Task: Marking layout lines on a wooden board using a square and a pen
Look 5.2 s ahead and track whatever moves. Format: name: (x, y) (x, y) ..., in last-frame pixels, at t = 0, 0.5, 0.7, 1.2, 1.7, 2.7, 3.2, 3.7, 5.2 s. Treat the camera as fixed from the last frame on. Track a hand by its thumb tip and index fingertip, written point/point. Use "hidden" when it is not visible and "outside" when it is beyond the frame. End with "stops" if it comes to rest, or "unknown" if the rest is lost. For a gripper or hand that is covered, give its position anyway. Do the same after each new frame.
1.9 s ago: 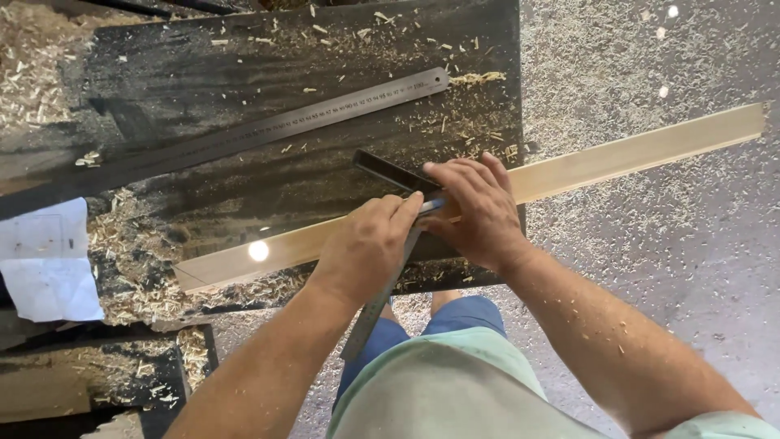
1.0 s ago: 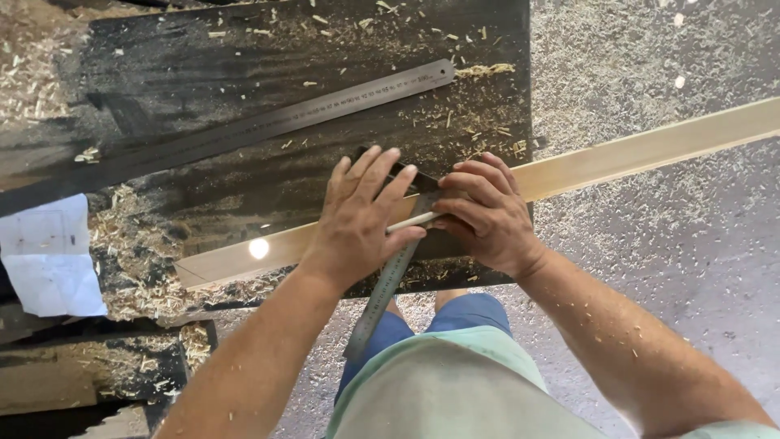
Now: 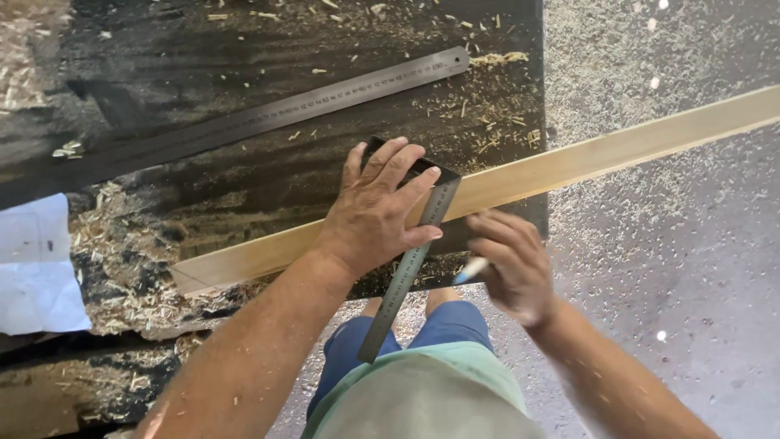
metal try square with black handle: (425, 227) (432, 218) (434, 215) (435, 213) (436, 218) (433, 216) (433, 217) (436, 218) (428, 221)
white and blue pen: (473, 268) (449, 243) (447, 247) (450, 250) (455, 249) (455, 244) (455, 244) (456, 244) (443, 242)
left hand: (436, 235)/(436, 175) (437, 240)/(446, 176) (441, 234)/(447, 174) (449, 226)/(454, 172) (457, 204)/(456, 167) (455, 196)/(459, 169) (448, 187)/(460, 170) (452, 190)/(460, 168) (423, 158)/(398, 115)
right hand: (468, 265)/(466, 245) (451, 244)/(440, 222) (455, 245)/(440, 224) (458, 239)/(442, 223) (465, 242)/(447, 219) (464, 236)/(451, 217) (464, 236)/(449, 217) (466, 237)/(451, 217) (455, 235)/(444, 218)

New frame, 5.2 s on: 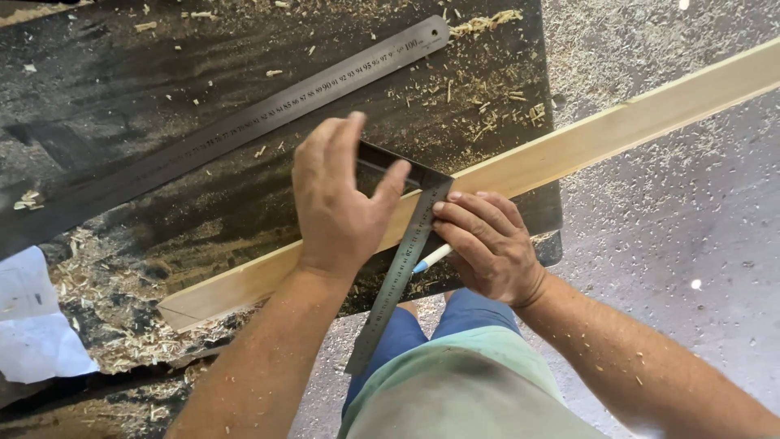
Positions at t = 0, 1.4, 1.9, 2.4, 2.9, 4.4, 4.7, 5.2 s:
left hand: (401, 164)/(364, 118) (428, 184)/(442, 168) (433, 186)/(442, 169) (433, 187)/(441, 170) (432, 188)/(440, 170) (426, 187)/(435, 193) stops

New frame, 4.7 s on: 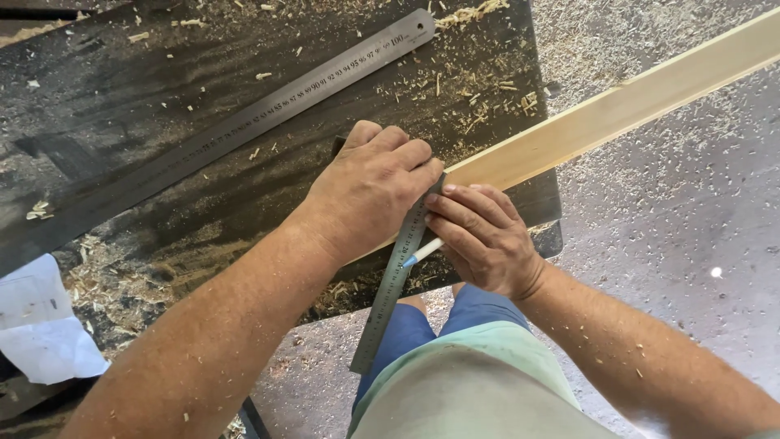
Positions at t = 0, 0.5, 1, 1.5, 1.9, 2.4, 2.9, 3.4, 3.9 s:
metal try square with black handle: (414, 227) (409, 231) (409, 234) (409, 238) stops
white and blue pen: (428, 250) (426, 250) (425, 249) (450, 261) (534, 229) (512, 256) (477, 211) (476, 204) (461, 233)
left hand: (418, 179)/(425, 181) (415, 176)/(420, 183) (421, 207)/(428, 167) (418, 209)/(431, 170) (412, 212)/(430, 171) (411, 209)/(421, 178) (408, 193)/(420, 180) (403, 192)/(418, 178) (395, 193)/(414, 185)
right hand: (441, 239)/(427, 220) (438, 244)/(424, 221) (436, 247)/(419, 219) (453, 261)/(438, 231) (538, 266)/(532, 235) (508, 273)/(498, 244) (473, 217)/(467, 198) (472, 209)/(465, 192) (456, 239)/(447, 222)

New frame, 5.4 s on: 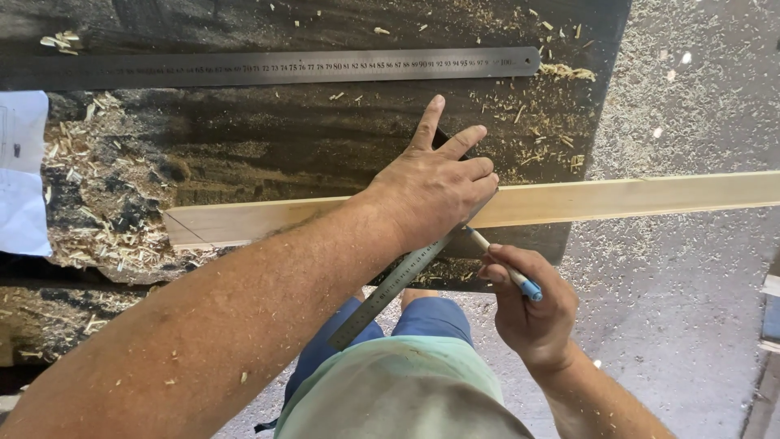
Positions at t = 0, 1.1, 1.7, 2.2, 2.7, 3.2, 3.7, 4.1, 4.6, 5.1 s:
metal try square with black handle: (447, 235) (444, 238) (449, 236) (450, 234) (452, 231) (458, 231) (470, 272) (512, 241) (544, 223) (416, 214)
white and blue pen: (502, 263) (495, 262) (501, 264) (516, 306) (491, 329) (470, 309) (503, 336) (543, 379) (567, 335) (468, 311)
long light wooden board: (513, 205) (513, 205) (513, 205) (513, 205) (513, 205) (513, 205) (513, 205) (484, 207) (476, 201) (413, 189)
left hand: (466, 193)/(479, 188) (465, 196)/(484, 187) (462, 195)/(490, 184) (472, 203)/(493, 185) (464, 217)/(487, 179) (459, 199)/(457, 167) (468, 267)/(471, 229) (403, 269)/(394, 195) (294, 235)/(301, 191) (373, 348)/(392, 288)
right hand: (495, 268)/(493, 252) (485, 268)/(485, 252) (489, 269)/(490, 254) (490, 301)/(487, 301) (475, 330)/(484, 331) (463, 317)/(470, 328) (499, 356)/(465, 333) (500, 373)/(509, 332) (520, 317)/(548, 285) (435, 306)/(457, 259)

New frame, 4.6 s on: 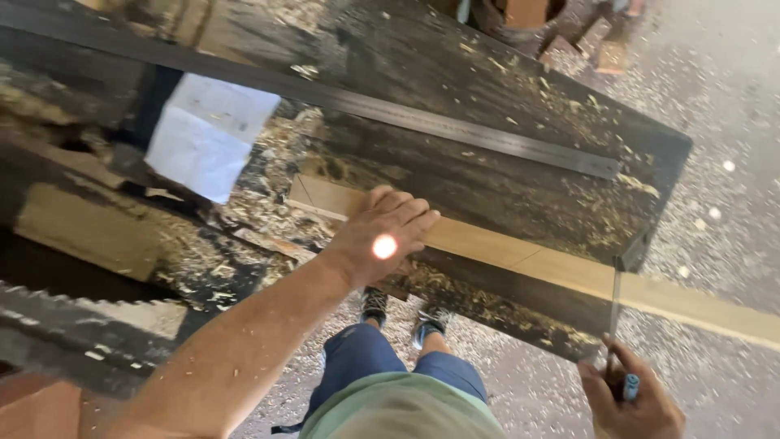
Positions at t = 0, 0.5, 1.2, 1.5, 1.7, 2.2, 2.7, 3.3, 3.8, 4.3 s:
metal try square with black handle: (617, 287) (518, 252) (556, 271) (555, 273) (557, 272) (551, 280) (550, 284) (551, 280) stops
white and blue pen: (625, 383) (547, 338) (646, 328) (640, 321) (609, 287) (573, 267) (548, 292) (559, 376) (555, 369) (557, 364)
long light wooden board: (546, 265) (497, 243) stops
left hand: (412, 244)/(434, 211) (496, 328)/(504, 295) (570, 286)/(579, 297) (569, 290)/(574, 305) (562, 296)/(559, 310) (570, 309)/(559, 298) (568, 321)/(570, 333) (578, 354)/(584, 338) (582, 342)/(586, 328) (580, 336)/(586, 320)
right hand: (584, 360)/(612, 338) (516, 329)/(546, 294) (626, 328)/(624, 299) (629, 315)/(598, 315) (600, 273)/(566, 288) (557, 244)/(540, 264) (558, 252)/(529, 257) (561, 277)/(547, 273) (548, 259)/(556, 241) (541, 248)/(549, 229)

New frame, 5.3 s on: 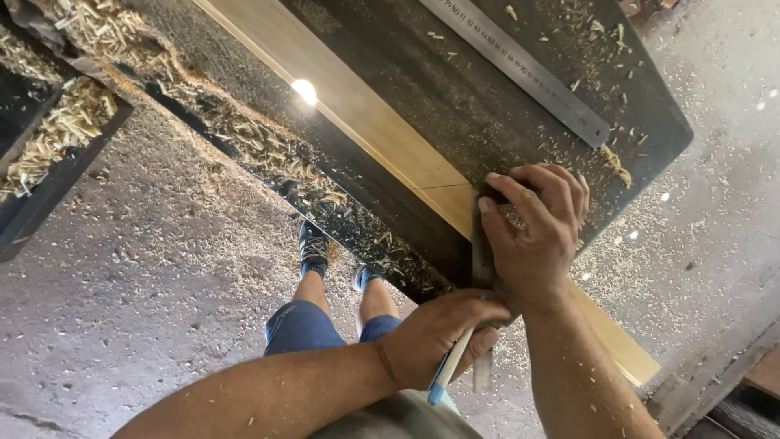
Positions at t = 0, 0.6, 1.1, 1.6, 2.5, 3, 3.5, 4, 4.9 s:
white and blue pen: (455, 354) (410, 269) (420, 202) stops
long light wooden board: (436, 184) (436, 184) (440, 195) stops
left hand: (495, 333)/(507, 315) (449, 230)/(461, 211) (458, 221)/(458, 173) (461, 219)/(454, 170) stops

